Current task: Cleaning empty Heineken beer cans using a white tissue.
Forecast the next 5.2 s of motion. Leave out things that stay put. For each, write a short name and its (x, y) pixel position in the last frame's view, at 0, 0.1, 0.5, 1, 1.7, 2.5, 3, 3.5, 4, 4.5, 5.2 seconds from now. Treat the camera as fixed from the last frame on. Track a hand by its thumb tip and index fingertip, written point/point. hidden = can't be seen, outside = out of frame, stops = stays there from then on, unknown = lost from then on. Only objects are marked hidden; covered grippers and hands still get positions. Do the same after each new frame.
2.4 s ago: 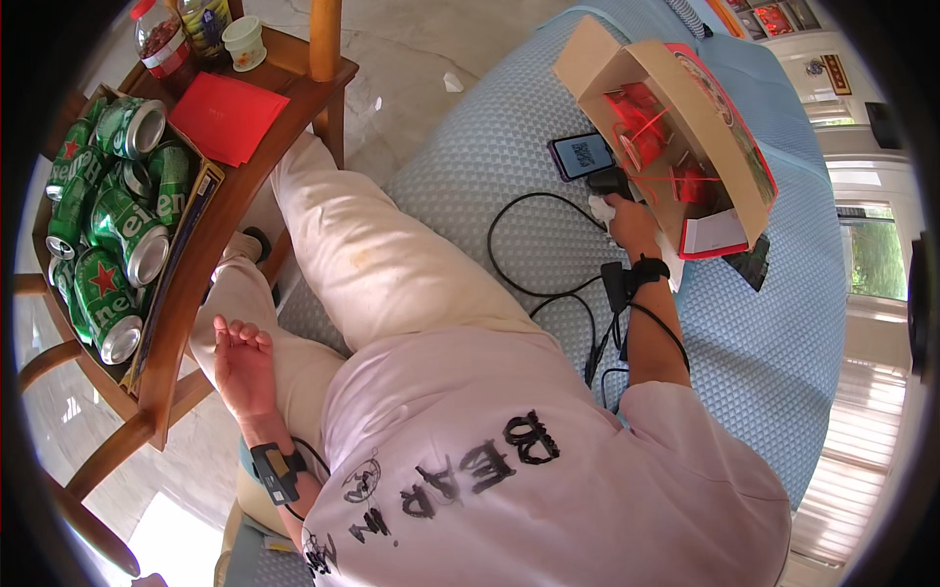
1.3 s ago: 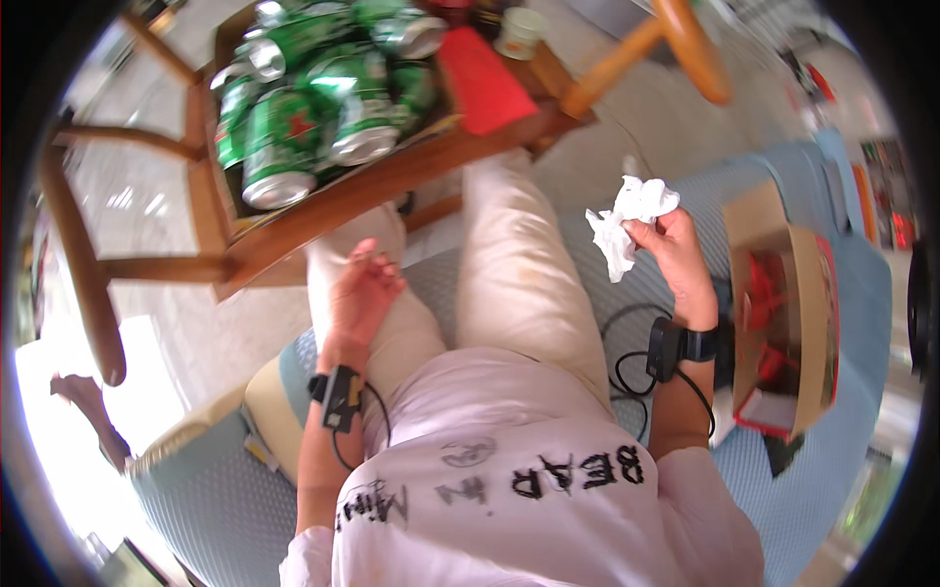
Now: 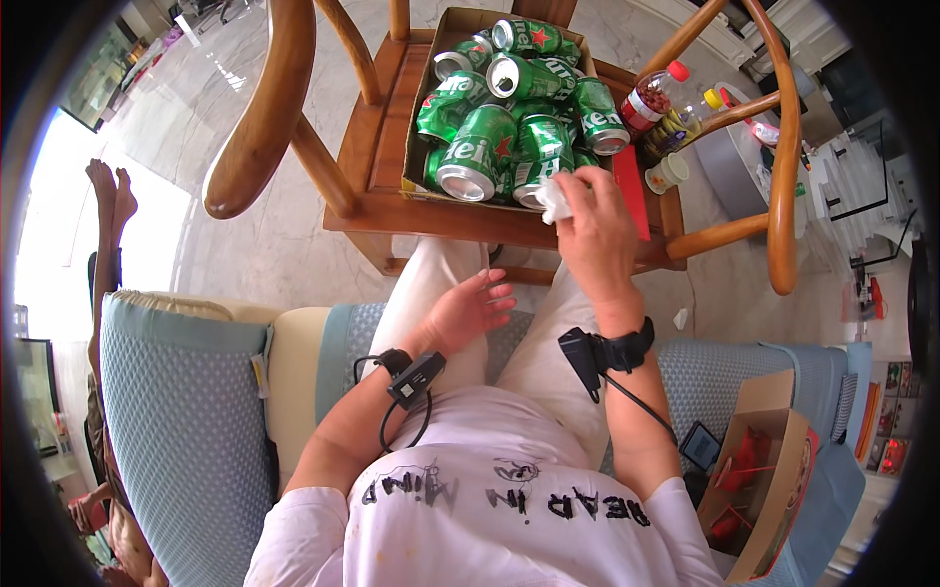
crumpled white tissue: (554, 198) (535, 196) (584, 204) (503, 346) (474, 335) (490, 322) (522, 287) (530, 303) (534, 317) (538, 299) (502, 328)
green Heineken can: (543, 153) (543, 151) (556, 169) (495, 292) (495, 293) (493, 307) (503, 324) (495, 343) (498, 354) (504, 342) (491, 286)
left hand: (482, 268)/(501, 272) (480, 268)/(500, 271) (479, 271)/(499, 273) (467, 248)/(522, 265) (469, 253)/(502, 281) (480, 255)/(512, 284) (495, 277)/(519, 289) (477, 313)/(533, 312) (501, 325)/(534, 339) (506, 304)/(530, 323) (460, 243)/(503, 258)
right hand: (565, 200)/(560, 174) (550, 195)/(543, 170) (586, 199)/(587, 174) (521, 342)/(504, 321) (494, 334)/(474, 322) (507, 325)/(493, 315) (538, 290)/(529, 279) (542, 301)/(534, 292) (547, 303)/(535, 296) (554, 297)/(545, 288) (518, 328)/(510, 323)

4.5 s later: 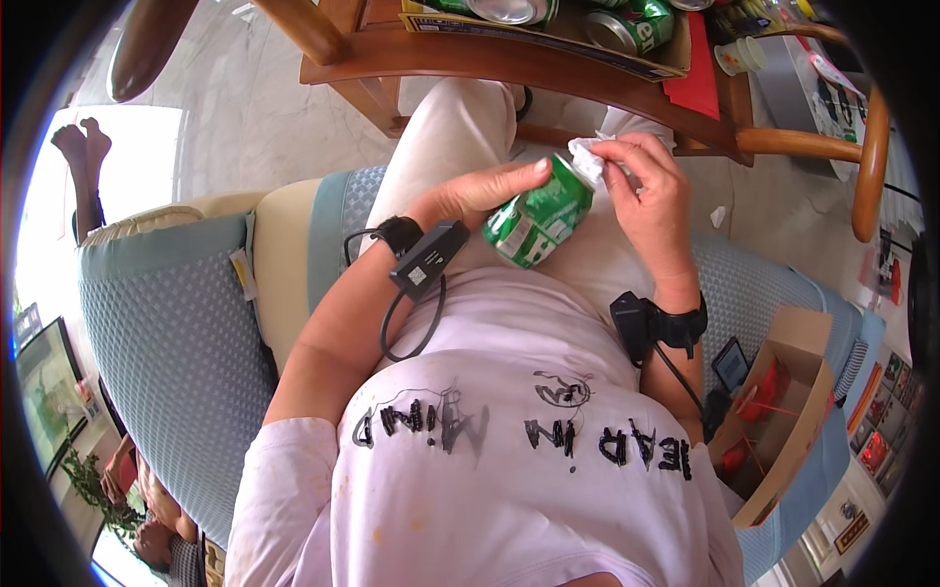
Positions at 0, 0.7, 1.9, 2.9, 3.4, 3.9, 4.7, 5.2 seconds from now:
crumpled white tissue: (586, 160) (539, 192) (522, 179) (508, 185) (511, 177) (551, 164) (541, 168) (531, 170)
green Heineken can: (538, 211) (520, 142) (522, 147) (519, 146) (527, 146) (539, 168) (541, 156) (535, 165)
left hand: (544, 162)/(568, 190) (481, 87)/(535, 109) (515, 103)/(541, 128) (512, 103)/(542, 130) (507, 107)/(544, 136) (524, 109)/(553, 142) (523, 109)/(557, 134) (533, 120)/(556, 146)
right hand: (606, 160)/(596, 147) (558, 194)/(549, 187) (539, 193)/(533, 178) (525, 191)/(520, 183) (521, 191)/(520, 178) (552, 171)/(555, 157) (550, 176)/(551, 164) (538, 178)/(539, 166)

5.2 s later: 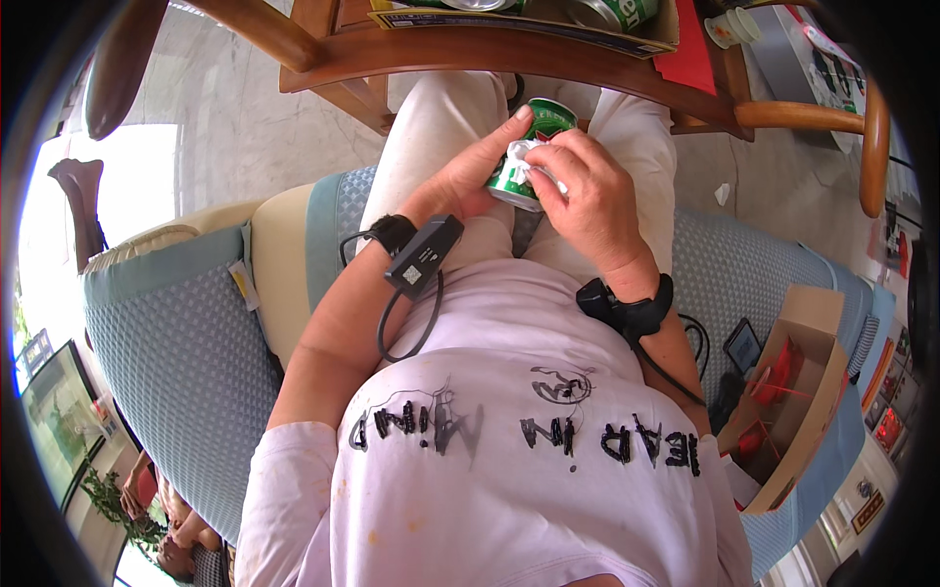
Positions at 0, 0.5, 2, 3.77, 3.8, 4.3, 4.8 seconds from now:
crumpled white tissue: (527, 158) (537, 158) (506, 179) (608, 171) (611, 174) (624, 170) (623, 186)
green Heineken can: (532, 153) (528, 147) (518, 138) (549, 202) stops
left hand: (527, 107)/(553, 132) (518, 97)/(554, 119) (502, 89)/(542, 119) (562, 227)/(582, 153) (561, 230)/(582, 156) (561, 234)/(590, 161) (567, 228)/(589, 155)
right hand: (535, 167)/(535, 154) (540, 169)/(546, 158) (519, 200)/(511, 185) (599, 157)/(604, 150) (596, 163)/(600, 155) (615, 161)/(620, 156) (607, 181)/(612, 175)

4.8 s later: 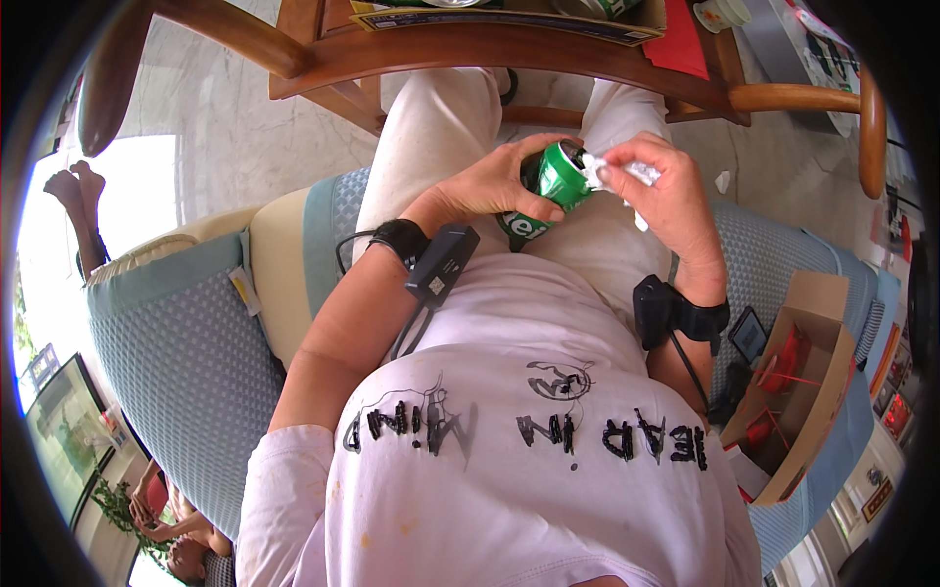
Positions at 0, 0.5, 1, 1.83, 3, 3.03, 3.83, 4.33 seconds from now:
crumpled white tissue: (617, 175) (614, 160) (562, 178) (537, 154) (521, 169) (523, 169) (519, 170) (556, 138)
green Heineken can: (545, 192) (539, 164) (530, 142) (525, 135) (527, 134) (530, 132) (532, 135) (538, 158)
left hand: (562, 220)/(581, 146) (564, 162)/(561, 131) (531, 121)/(542, 123) (515, 108)/(543, 121) (531, 111)/(550, 132) (530, 108)/(551, 131) (500, 88)/(549, 118) (521, 109)/(554, 125)
right hand: (600, 171)/(606, 165) (601, 154)/(605, 143) (555, 172)/(560, 161) (546, 166)/(544, 154) (523, 176)/(521, 162) (526, 173)/(526, 159) (531, 173)/(532, 159) (554, 146)/(555, 126)

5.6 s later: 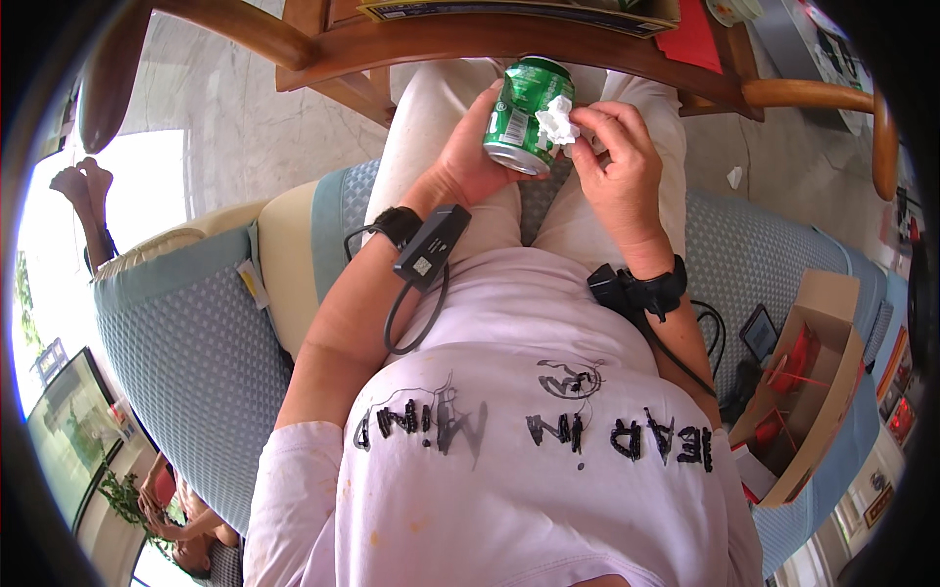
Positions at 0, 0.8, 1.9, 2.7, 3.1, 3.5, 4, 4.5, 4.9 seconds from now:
crumpled white tissue: (558, 123) (572, 130) (550, 164) (541, 139) (529, 152) (535, 150) (616, 134) (634, 139) (636, 139)
green Heineken can: (527, 116) (537, 121) (528, 129) (520, 123) (541, 136) (545, 148) (555, 165) (566, 175) (555, 161)
left hand: (496, 77)/(550, 92) (514, 81)/(556, 94) (525, 90)/(553, 106) (505, 81)/(545, 97) (528, 88)/(565, 121) (541, 100)/(566, 126) (575, 149)/(581, 131) (582, 191)/(584, 129) (569, 140)/(572, 120)
right hand: (573, 139)/(570, 115) (574, 138)/(583, 112) (558, 167)/(550, 139) (547, 168)/(542, 164) (559, 159)/(542, 143) (551, 159)/(539, 146) (623, 131)/(610, 111) (632, 133)/(625, 119) (637, 135)/(627, 116)

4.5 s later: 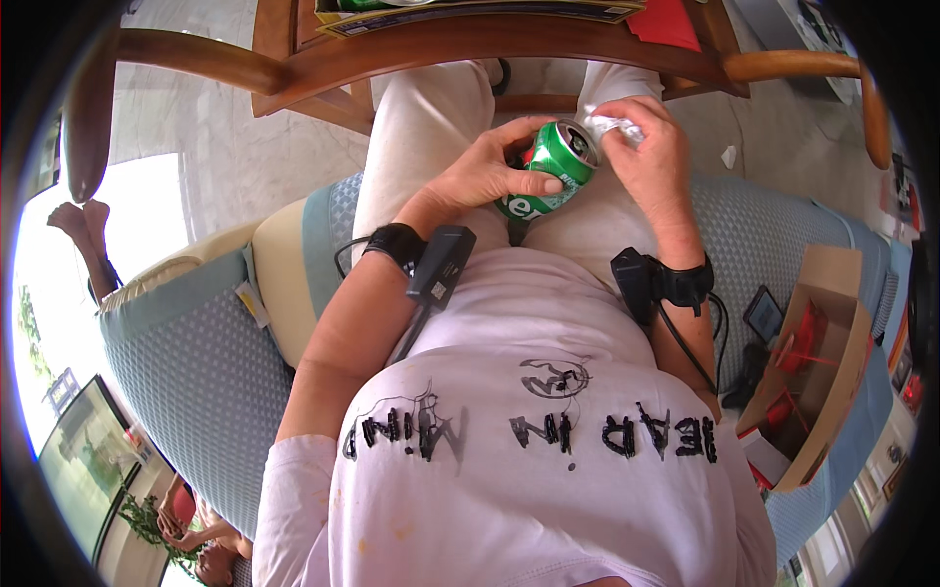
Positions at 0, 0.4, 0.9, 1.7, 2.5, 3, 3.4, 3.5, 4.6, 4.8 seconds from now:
crumpled white tissue: (613, 128) (613, 127) (550, 166) (525, 138) (504, 140) (567, 113) (723, 156) (748, 192) hidden hidden
green Heineken can: (546, 172) (533, 158) (516, 134) (485, 132) (483, 121) (474, 116) (479, 116) (477, 116) (487, 109) (488, 111)
left hand: (562, 186)/(561, 122) (543, 136)/(548, 115) (492, 88)/(522, 104) (481, 108)/(501, 112) (460, 93)/(497, 107) (441, 82)/(494, 94) (451, 81)/(502, 94) (451, 80)/(502, 94) (464, 75)/(513, 92) (463, 76)/(513, 93)
right hand: (609, 122)/(600, 108) (615, 123)/(602, 105) (553, 161)/(543, 140) (538, 147)/(537, 129) (517, 140)/(521, 132) (567, 123)/(578, 106) (742, 148)/(735, 142) (775, 177)/(766, 173) (763, 444)/(750, 463) (756, 448)/(741, 465)

